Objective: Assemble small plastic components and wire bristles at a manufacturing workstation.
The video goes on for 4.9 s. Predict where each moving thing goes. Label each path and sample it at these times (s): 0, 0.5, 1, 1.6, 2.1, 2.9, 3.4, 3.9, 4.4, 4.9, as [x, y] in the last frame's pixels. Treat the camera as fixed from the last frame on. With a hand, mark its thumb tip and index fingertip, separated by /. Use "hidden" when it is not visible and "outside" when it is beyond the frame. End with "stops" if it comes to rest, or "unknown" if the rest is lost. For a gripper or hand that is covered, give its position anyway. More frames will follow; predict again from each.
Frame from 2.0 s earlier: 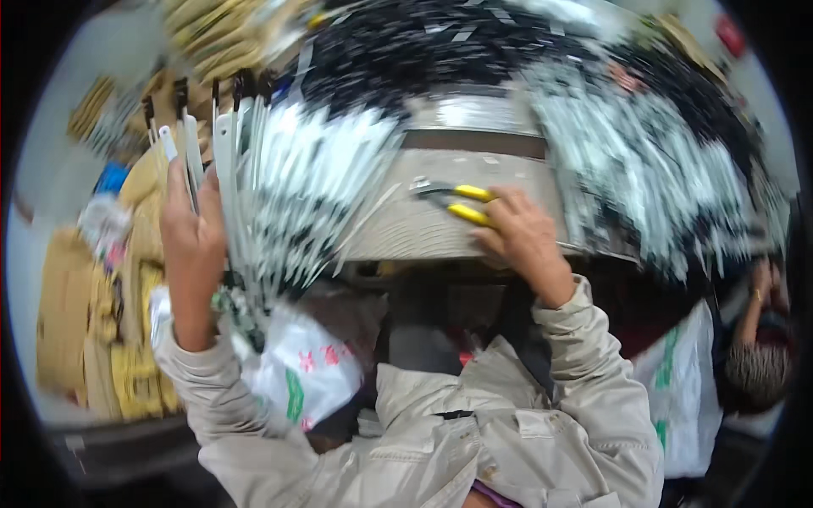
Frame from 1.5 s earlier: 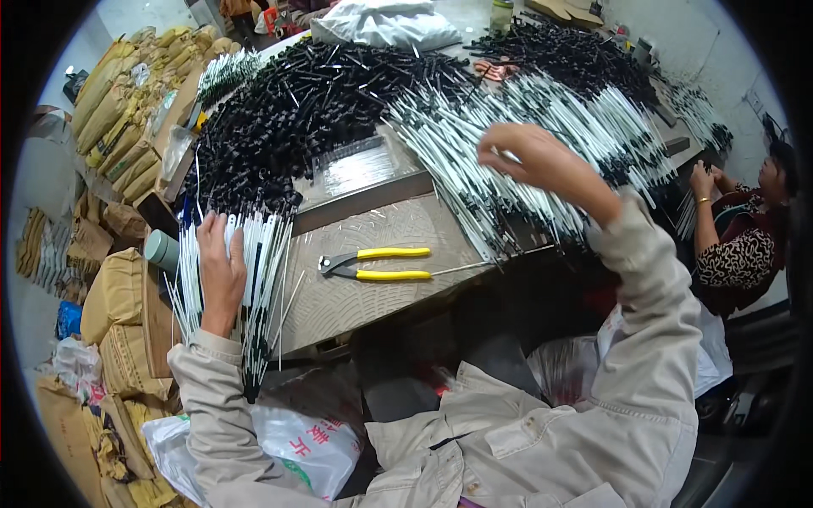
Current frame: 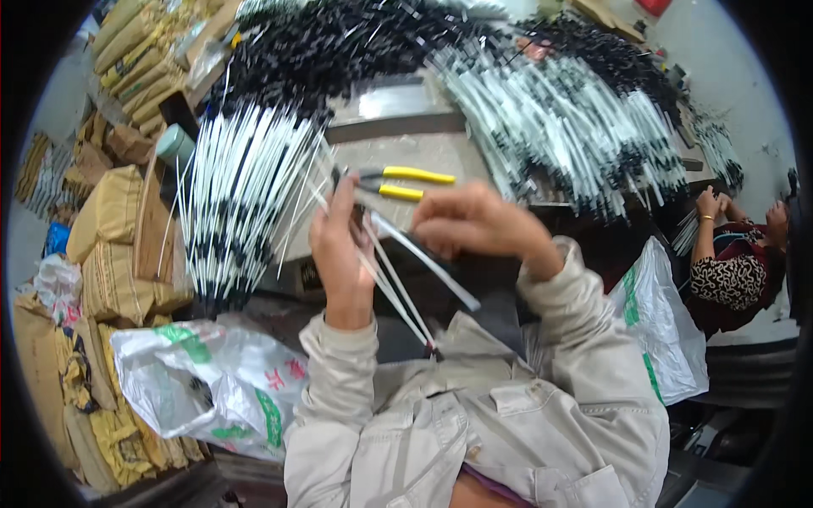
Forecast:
bunch of white ribs with black joints: [391, 271] [374, 254] [403, 259] [442, 227] [402, 270] [418, 230] [410, 259] [449, 264] [444, 263] [455, 246]
left hand: [347, 187]/[354, 185] [303, 180]/[318, 184] [365, 203]/[383, 190] [428, 189]/[446, 178] [368, 227]/[398, 207] [413, 206]/[430, 184] [397, 227]/[400, 200] [449, 231]/[472, 236] [451, 236]/[473, 231] [431, 215]/[450, 192]
right hand: [424, 225]/[421, 222] [472, 79]/[486, 76] [507, 46]/[511, 53] [502, 251]/[508, 249] [476, 72]/[488, 72] [547, 222]/[562, 213] [497, 82]/[510, 82] [559, 65]/[563, 69] [677, 41]/[658, 32] [491, 228]/[489, 194]

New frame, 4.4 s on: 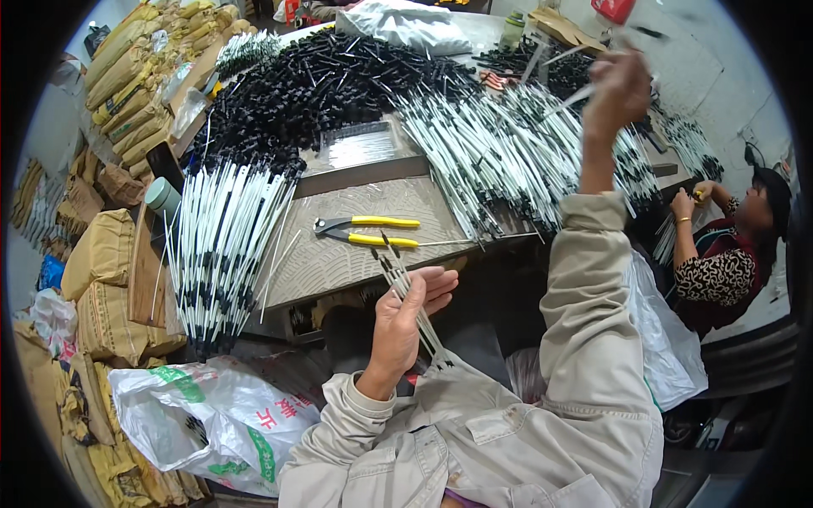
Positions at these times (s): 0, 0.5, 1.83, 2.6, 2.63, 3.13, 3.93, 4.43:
bunch of white ribs with black joints: [413, 302] [421, 287] [451, 314] [360, 296] [359, 296] [372, 286] [423, 311] [430, 301]
left hand: [417, 277]/[440, 271] [395, 259]/[414, 235] [444, 274]/[464, 266] [323, 271]/[348, 261] [324, 269]/[349, 260] [356, 263]/[357, 255] [401, 266]/[421, 258] [420, 266]/[426, 254]
right hand: [632, 52]/[613, 47] [453, 267]/[450, 235] [652, 248]/[660, 218] [486, 146]/[484, 137] [496, 120]/[500, 113] [550, 69]/[553, 74] [667, 171]/[657, 165] [473, 329]/[472, 306]

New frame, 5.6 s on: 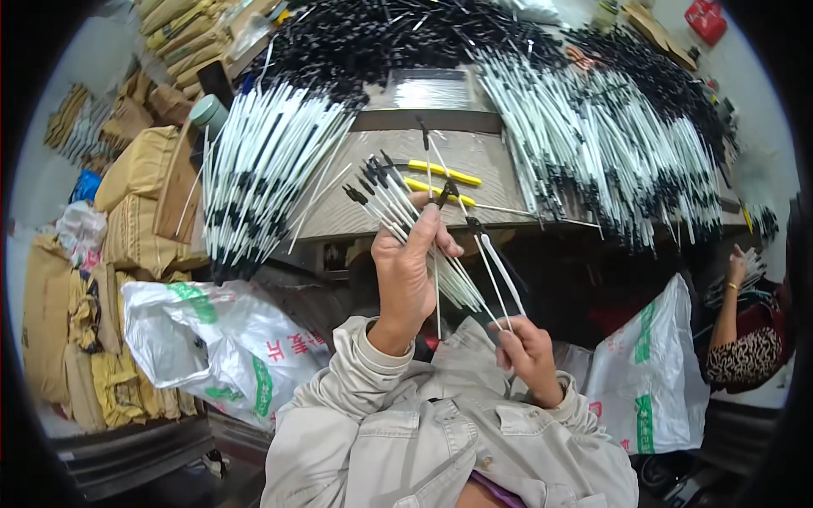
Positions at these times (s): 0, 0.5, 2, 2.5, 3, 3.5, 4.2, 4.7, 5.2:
yellow-handled cutting pliers: [429, 179] [429, 179] [444, 174] [473, 174] stops
bunch of white ribs with black joints: [434, 249] [429, 269] [408, 319] [423, 300] [380, 302] [409, 321] [399, 225] [395, 216] [390, 218]
left hand: [430, 214]/[429, 192] [453, 270]/[465, 252] [440, 351]/[465, 316] [443, 342]/[482, 298] [441, 365]/[463, 284] [410, 384]/[452, 375] [422, 273]/[434, 250] [408, 243]/[423, 225] [403, 246]/[404, 239]
right hand: [508, 333]/[499, 327] [491, 290]/[502, 251] [461, 194]/[461, 166] [453, 300]/[387, 299] [451, 345]/[398, 338] [468, 226]/[388, 219] [435, 96]/[438, 93] [441, 82]/[425, 67] [436, 225]/[418, 200]

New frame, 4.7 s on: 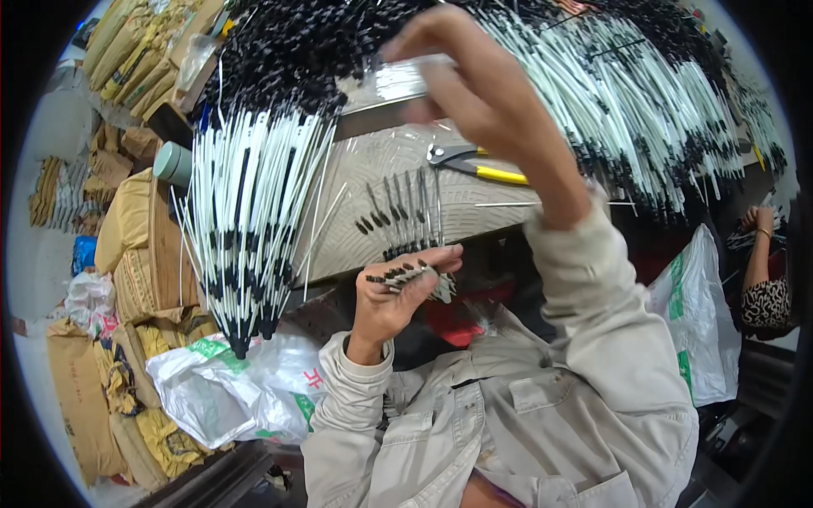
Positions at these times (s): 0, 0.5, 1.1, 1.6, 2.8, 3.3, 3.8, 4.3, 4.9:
thin metal wire: hidden [440, 259] [437, 260] [426, 268] [416, 277] [411, 290] [422, 284] [408, 276] [411, 275]
left hand: [433, 278]/[445, 250] [426, 276]/[425, 268] [436, 283]/[441, 267] [426, 274]/[430, 271] [418, 301]/[435, 261] [450, 287]/[456, 258] stops
right hand: [432, 72]/[406, 56] [464, 259]/[440, 246] [464, 261]/[443, 244] [466, 264]/[454, 249] [462, 270]/[460, 255] [421, 64]/[416, 62] [409, 50]/[408, 50] [464, 219]/[445, 204] [465, 217]/[447, 202]

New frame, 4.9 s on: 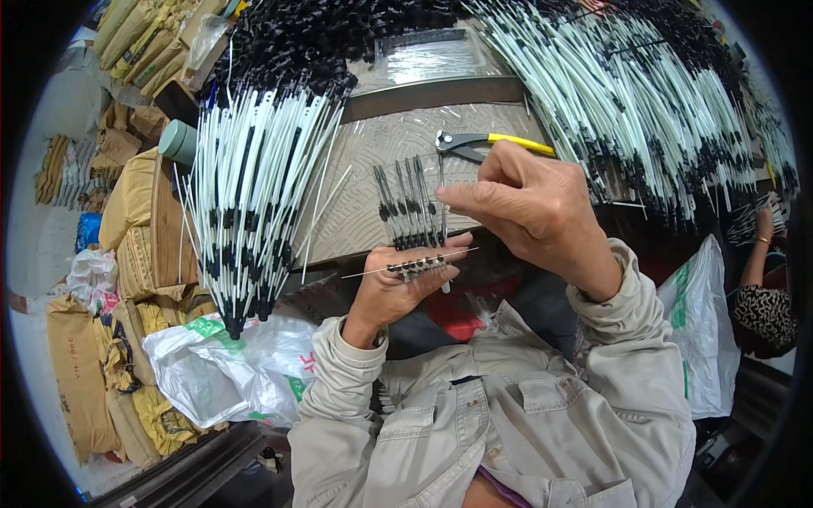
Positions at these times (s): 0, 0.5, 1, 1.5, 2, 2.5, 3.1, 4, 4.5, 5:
thin metal wire: [412, 263] [416, 264] [421, 265] [420, 270] [412, 270] [410, 273] [410, 282] [401, 267] [402, 263] [407, 271]
thin metal wire: hidden [444, 202] [439, 205] [437, 209] [421, 205] [409, 208] [405, 213] [402, 206] [394, 202] [391, 210]
right hand: [470, 206]/[452, 189] [457, 209]/[442, 195] [463, 213]/[450, 201] [454, 217]/[437, 200] [433, 214]/[414, 196] [425, 219]/[412, 200] [415, 221]/[401, 204] [411, 210]/[387, 198] [407, 205]/[387, 194] [402, 213]/[388, 206]

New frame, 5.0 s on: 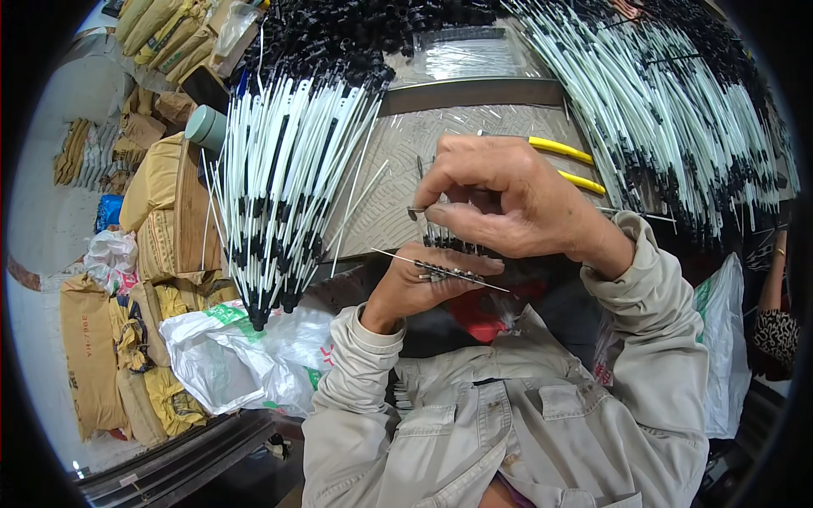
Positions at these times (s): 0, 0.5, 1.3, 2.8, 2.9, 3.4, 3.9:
bunch of white ribs with black joints: [450, 243] [458, 232] [452, 262] [453, 258] [452, 259] [456, 257] [461, 254]
thin metal wire: [442, 271] [457, 279] [450, 339] [438, 316] [438, 317] [446, 302] [462, 312]
thin metal wire: [434, 210] [462, 222] [457, 303] [452, 287] [449, 290] [465, 275] [472, 290]
left hand: [477, 287]/[491, 271] [484, 288]/[500, 265] [475, 319]/[491, 293] [459, 317]/[462, 285] [458, 317]/[448, 286] [432, 253]/[462, 209] [440, 253]/[471, 217]
right hand: [446, 213]/[432, 205] [507, 199]/[484, 176] [460, 255]/[432, 222] [457, 243]/[432, 198] [456, 239]/[430, 194] [437, 172]/[420, 148] [472, 51]/[471, 52]

